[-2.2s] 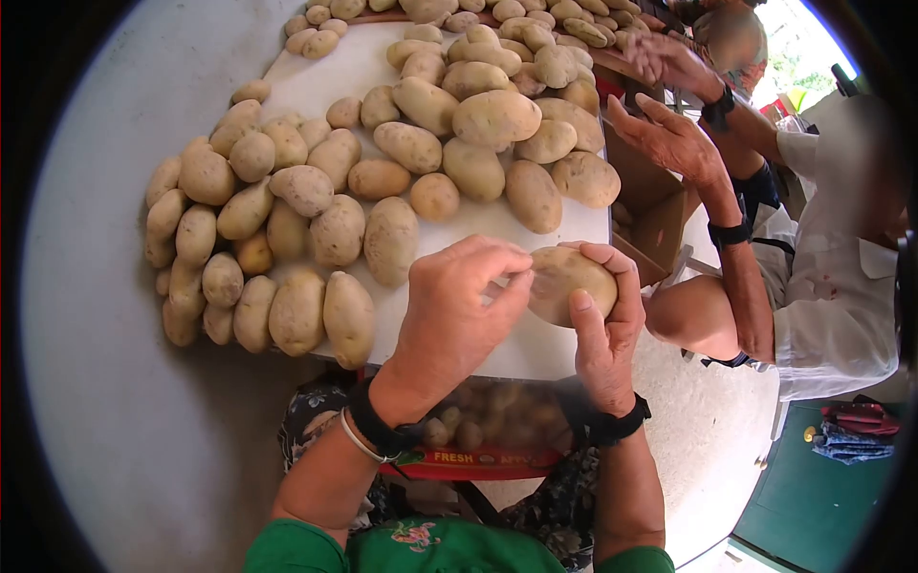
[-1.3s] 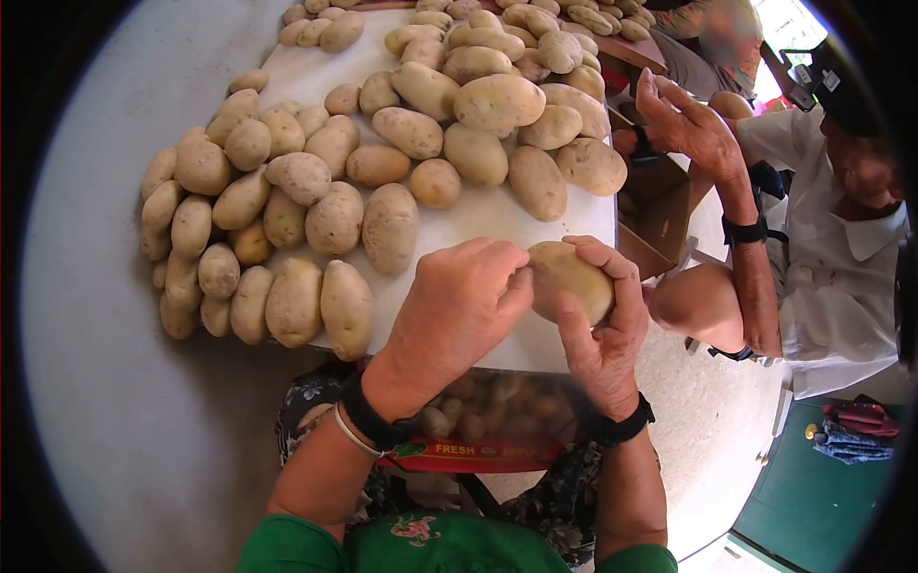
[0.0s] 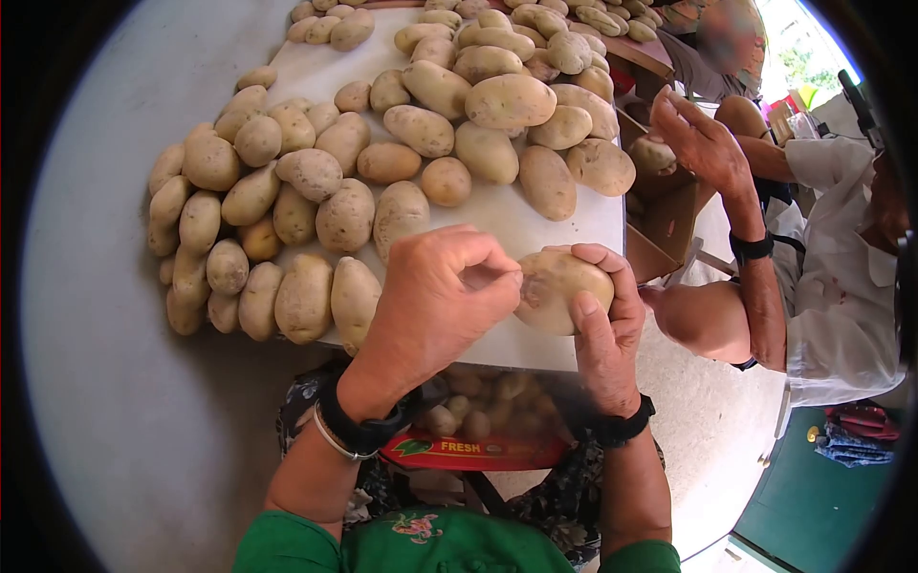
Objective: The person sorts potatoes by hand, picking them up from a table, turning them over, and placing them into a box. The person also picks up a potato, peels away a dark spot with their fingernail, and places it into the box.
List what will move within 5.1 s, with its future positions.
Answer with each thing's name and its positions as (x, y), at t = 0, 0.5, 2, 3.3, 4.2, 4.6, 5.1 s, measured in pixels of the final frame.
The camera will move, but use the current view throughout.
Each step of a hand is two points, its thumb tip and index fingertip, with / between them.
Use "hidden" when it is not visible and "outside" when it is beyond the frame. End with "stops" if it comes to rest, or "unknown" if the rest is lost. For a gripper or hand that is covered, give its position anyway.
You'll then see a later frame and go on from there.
round potato with a dark spot: (564, 291) (556, 294) (564, 275) (543, 279) (537, 275) (551, 261) (547, 292)
left hand: (509, 276)/(505, 278) (503, 280)/(498, 286) (550, 306)/(545, 230) (527, 281)/(534, 244) (516, 280)/(528, 233) (546, 286)/(531, 224) (522, 304)/(529, 245)
right hand: (572, 295)/(574, 249) (573, 293)/(566, 249) (583, 298)/(585, 235) (537, 317)/(567, 243) (539, 306)/(558, 236) (572, 281)/(569, 225) (556, 303)/(564, 248)

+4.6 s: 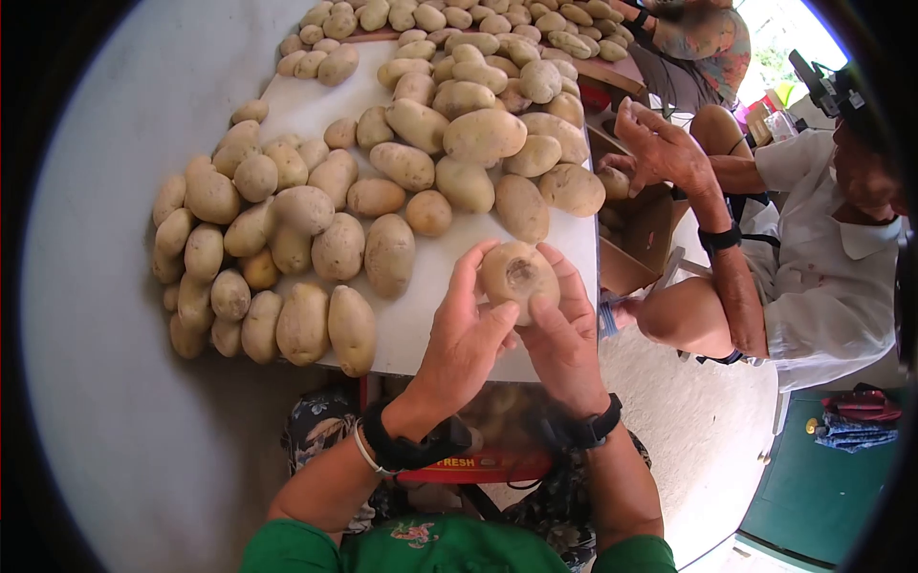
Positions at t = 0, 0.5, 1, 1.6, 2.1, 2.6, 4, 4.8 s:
round potato with a dark spot: (519, 281) (477, 269) (471, 268) (459, 228) (660, 419) (641, 481) (745, 491) (745, 491)
left hand: (516, 303)/(503, 249) (498, 320)/(502, 268) (513, 327)/(516, 267) (516, 336)/(528, 295) (487, 358)/(485, 359) (490, 352)/(488, 352) (427, 533)/(425, 525) (239, 302)/(262, 318)
right hand: (540, 297)/(537, 248) (528, 317)/(534, 268) (560, 319)/(554, 272) (683, 360)/(657, 287) (710, 487)/(709, 476) (667, 529)/(665, 530) (526, 452)/(514, 444) (435, 432)/(437, 424)

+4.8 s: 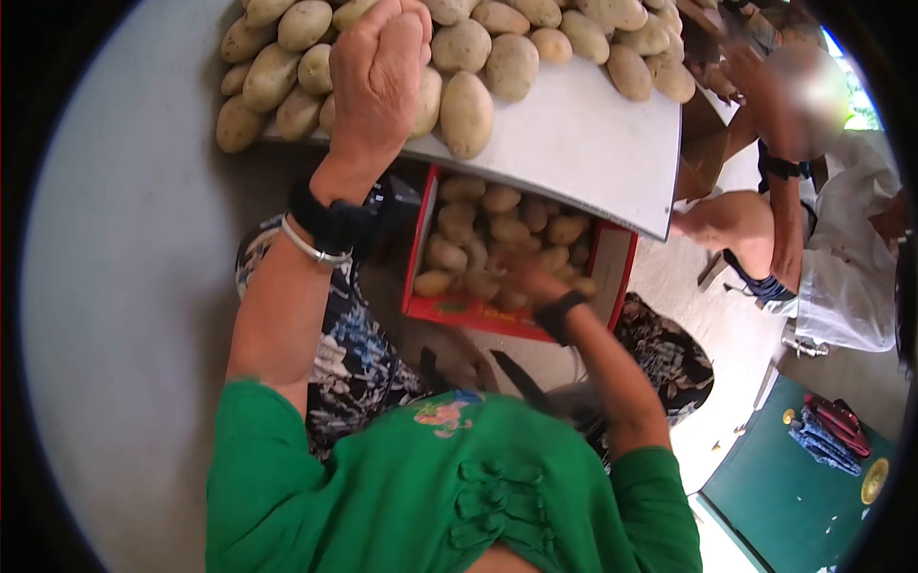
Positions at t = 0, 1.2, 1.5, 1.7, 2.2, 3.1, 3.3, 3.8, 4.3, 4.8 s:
left hand: (401, 20)/(420, 46) outside outside outside (563, 90)/(564, 105) (467, 301)/(473, 298) (468, 301)/(480, 294) (627, 180)/(626, 142) (638, 172)/(650, 135) (637, 72)/(627, 60)
right hand: (487, 281)/(487, 274) (565, 81)/(585, 53) (564, 85)/(577, 66) (566, 72)/(582, 64) (658, 150)/(631, 163) (752, 211)/(719, 195) (753, 203)/(719, 189) (580, 167)/(578, 161) (639, 144)/(654, 123) (702, 168)/(715, 145)

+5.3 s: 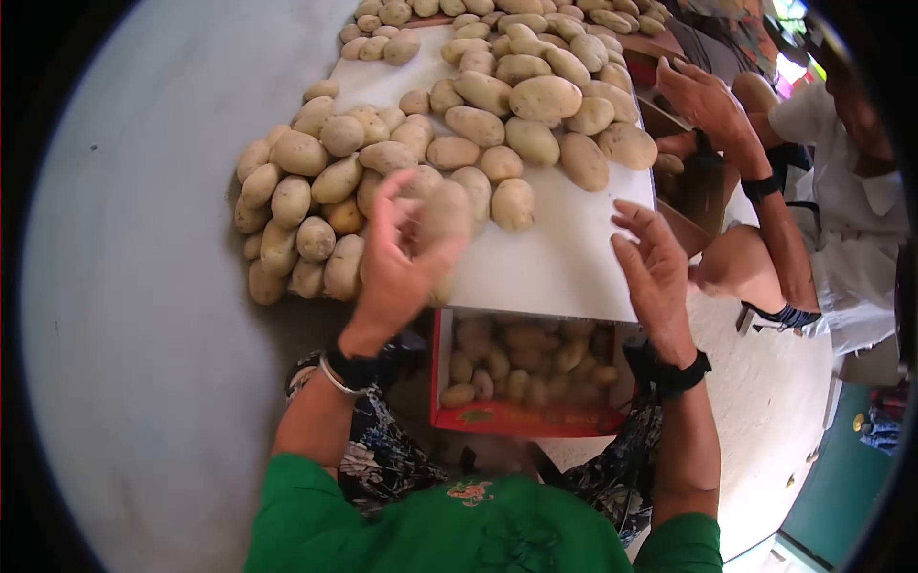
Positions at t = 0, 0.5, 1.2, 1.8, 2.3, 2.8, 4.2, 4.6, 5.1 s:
long dusty pinkish potato: (443, 226) (518, 295) (517, 281) (525, 294) (508, 268) (508, 270) (481, 268) stops
left hand: (450, 239)/(418, 175) (510, 308)/(510, 253) (507, 295)/(514, 258) (524, 324)/(530, 279) (492, 275)/(498, 237) (508, 284)/(526, 233) (347, 183)/(359, 162) (315, 196)/(344, 180) (319, 193)/(347, 179)
right hand: (613, 240)/(613, 210) (520, 322)/(513, 259) (538, 291)/(524, 244) (536, 305)/(531, 266) (529, 305)/(534, 245) (525, 293)/(514, 257) (492, 372)/(485, 359) (479, 349)/(469, 333) (462, 366)/(455, 346)

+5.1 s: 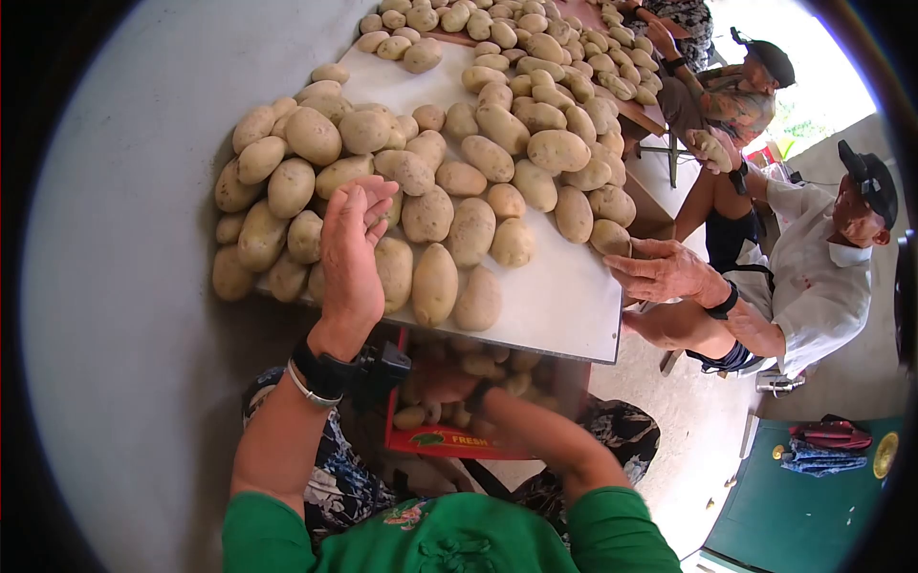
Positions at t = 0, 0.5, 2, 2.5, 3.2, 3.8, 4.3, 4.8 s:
large oval tan potato: hidden (587, 287) (549, 290) (550, 292) (596, 260) (553, 241) stops
left hand: (351, 188)/(378, 180) (557, 290)/(548, 261) (566, 290)/(552, 261) (574, 301)/(559, 268) (578, 307)/(581, 314) (579, 342)/(574, 327) (554, 326)/(557, 318) (542, 398)/(545, 383)
right hand: (419, 389)/(411, 368) (579, 329)/(593, 274) (584, 310)/(582, 272) (582, 315)/(583, 284) (584, 281)/(612, 246) (560, 270)/(576, 259) (572, 273)/(573, 264) (648, 271)/(642, 267)

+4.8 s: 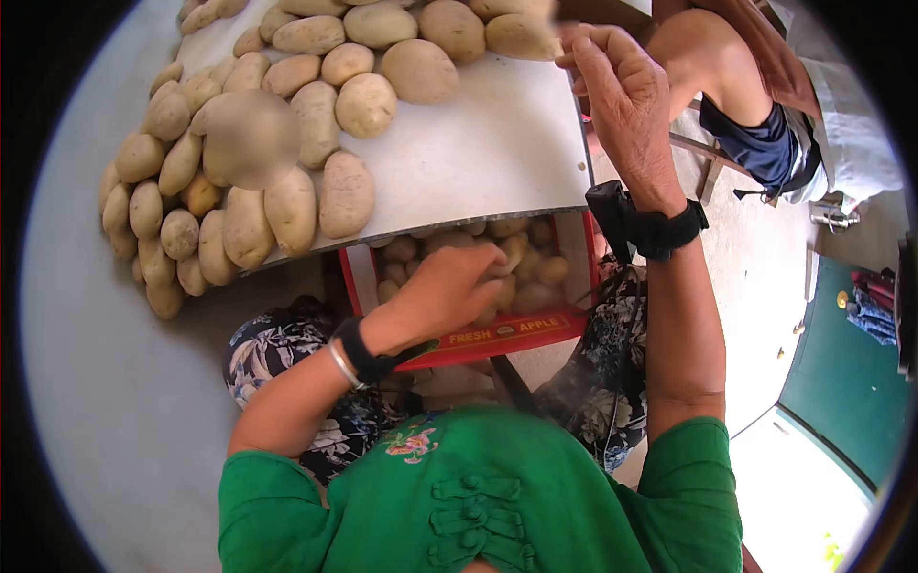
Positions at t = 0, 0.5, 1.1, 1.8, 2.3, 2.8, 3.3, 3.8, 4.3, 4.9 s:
oblong yellow-tan potato: hidden hidden (555, 293) (499, 144) (453, 145) (500, 74) (496, 68) (503, 74) stops
left hand: (493, 282)/(499, 258) (457, 266)/(464, 243) (545, 307)/(556, 275) (435, 95)/(536, 145) (437, 131)/(429, 106) (447, 129)/(428, 88) (424, 145)/(429, 108) (484, 207)/(497, 193) (487, 275)/(484, 240) (514, 279)/(523, 242)
right hand: (569, 51)/(563, 50) (626, 75)/(619, 55) (647, 83)/(636, 66) (511, 91)/(496, 115) (488, 167)/(478, 107) (533, 89)/(535, 61) (514, 92)/(514, 84) (519, 79)/(533, 88) (632, 57)/(635, 78) (635, 78)/(631, 88)

